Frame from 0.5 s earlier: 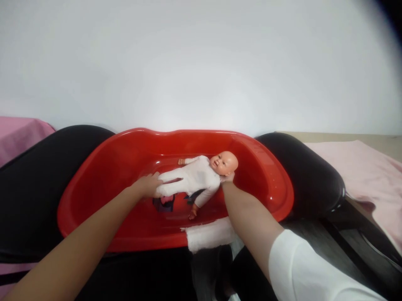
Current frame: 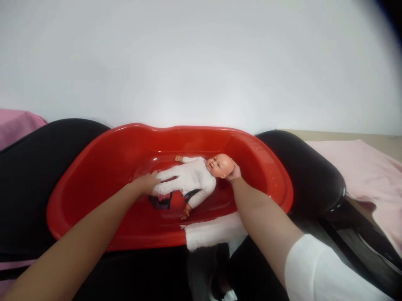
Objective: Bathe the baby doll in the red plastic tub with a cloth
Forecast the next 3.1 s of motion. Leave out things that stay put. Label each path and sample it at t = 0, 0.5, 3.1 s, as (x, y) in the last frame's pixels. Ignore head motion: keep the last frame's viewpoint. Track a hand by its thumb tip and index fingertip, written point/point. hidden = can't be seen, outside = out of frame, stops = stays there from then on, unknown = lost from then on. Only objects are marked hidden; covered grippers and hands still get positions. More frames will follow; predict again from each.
white washcloth: (215, 232) (215, 232) (229, 144)
left hand: (158, 195)/(161, 184) (163, 196)/(169, 177) unknown
right hand: (230, 157)/(218, 157) (229, 157)/(217, 161) (223, 133)/(218, 134)

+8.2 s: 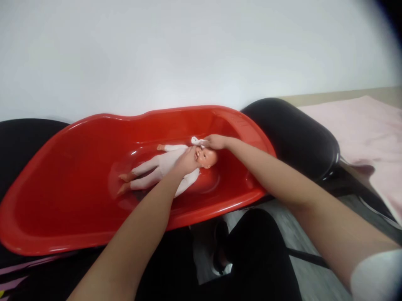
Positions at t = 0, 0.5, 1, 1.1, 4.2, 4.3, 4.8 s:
white washcloth: (197, 141) (201, 139) (205, 142) (205, 143) hidden hidden (209, 162)

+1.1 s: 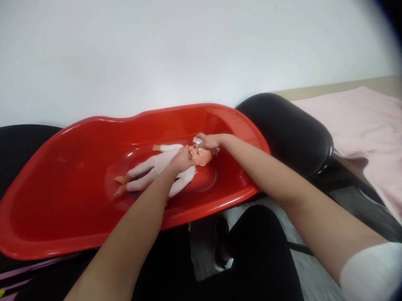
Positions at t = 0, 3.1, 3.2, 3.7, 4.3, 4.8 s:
white washcloth: (200, 142) hidden hidden (205, 161) stops

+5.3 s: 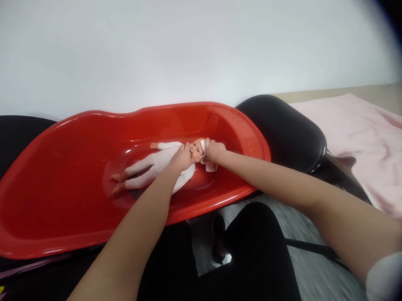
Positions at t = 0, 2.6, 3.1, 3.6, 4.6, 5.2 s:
white washcloth: (208, 157) (176, 159) (186, 154) (188, 156) hidden (189, 155)
left hand: (198, 160)/(191, 146) (179, 146)/(175, 149) (190, 153)/(185, 138) (189, 160)/(188, 143) unknown
right hand: (202, 166)/(206, 140) (185, 151)/(184, 147) (197, 164)/(188, 143) (198, 163)/(190, 144) stops

